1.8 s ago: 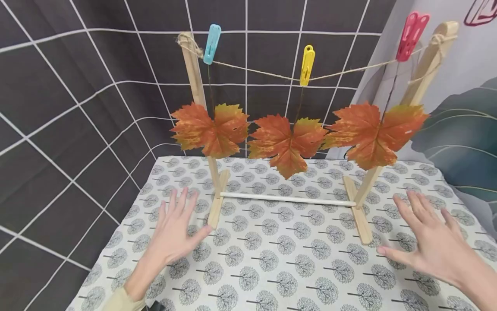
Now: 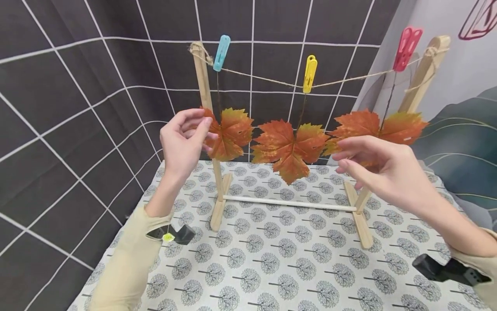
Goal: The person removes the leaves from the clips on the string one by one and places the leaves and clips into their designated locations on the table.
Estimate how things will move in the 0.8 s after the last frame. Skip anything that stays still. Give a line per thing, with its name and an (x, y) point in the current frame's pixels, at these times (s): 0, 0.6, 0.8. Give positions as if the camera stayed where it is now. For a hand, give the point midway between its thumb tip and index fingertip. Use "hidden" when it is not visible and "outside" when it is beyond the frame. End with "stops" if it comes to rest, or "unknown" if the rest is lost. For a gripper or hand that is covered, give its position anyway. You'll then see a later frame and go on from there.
left hand: (211, 116) (215, 104) (217, 101)
right hand: (344, 158) (314, 127) (300, 115)

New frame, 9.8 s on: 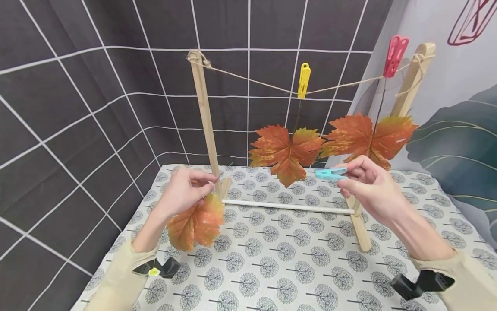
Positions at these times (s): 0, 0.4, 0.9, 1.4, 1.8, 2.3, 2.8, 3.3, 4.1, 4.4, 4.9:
orange maple leaf: (196, 220) (191, 229) (189, 237) (189, 245) (189, 251) (188, 260) (189, 265) (190, 269) (193, 272) stops
light blue clothespin: (331, 175) (339, 188) (343, 203) (345, 214) (346, 224) (349, 232) (349, 239) (346, 245) (344, 252) (342, 256) (342, 259)
left hand: (217, 185) (215, 194) (216, 203) (217, 210) (217, 217) (217, 228) (218, 234) (219, 239) (223, 246) (224, 249) (224, 252)
right hand: (348, 178) (355, 193) (360, 209) (361, 220) (361, 226) (362, 237) (362, 244) (357, 251) (356, 259) (354, 260) (353, 264)

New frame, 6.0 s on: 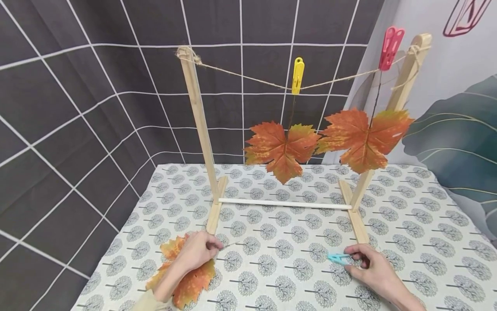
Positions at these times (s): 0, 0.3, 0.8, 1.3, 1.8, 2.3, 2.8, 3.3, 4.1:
left hand: (223, 253) (224, 253) (226, 245) (233, 215) (245, 178) (260, 155) (270, 140) (282, 126) (293, 118)
right hand: (349, 263) (348, 263) (351, 255) (352, 227) (352, 195) (347, 171) (341, 141) (335, 111) (323, 82)

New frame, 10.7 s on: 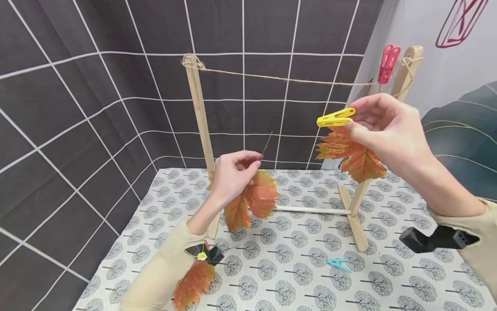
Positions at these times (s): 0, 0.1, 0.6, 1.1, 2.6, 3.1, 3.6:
orange maple leaf: (246, 196) (244, 198) (234, 208) (218, 219) (188, 257) (185, 265) (182, 270)
yellow clothespin: (335, 118) (336, 121) (339, 142) (344, 162) (355, 219) (355, 236) (359, 249)
left hand: (263, 160) (262, 161) (254, 171) (244, 185) (218, 220) (214, 231) (214, 236)
right hand: (354, 118) (353, 122) (358, 145) (361, 167) (370, 225) (368, 246) (372, 259)

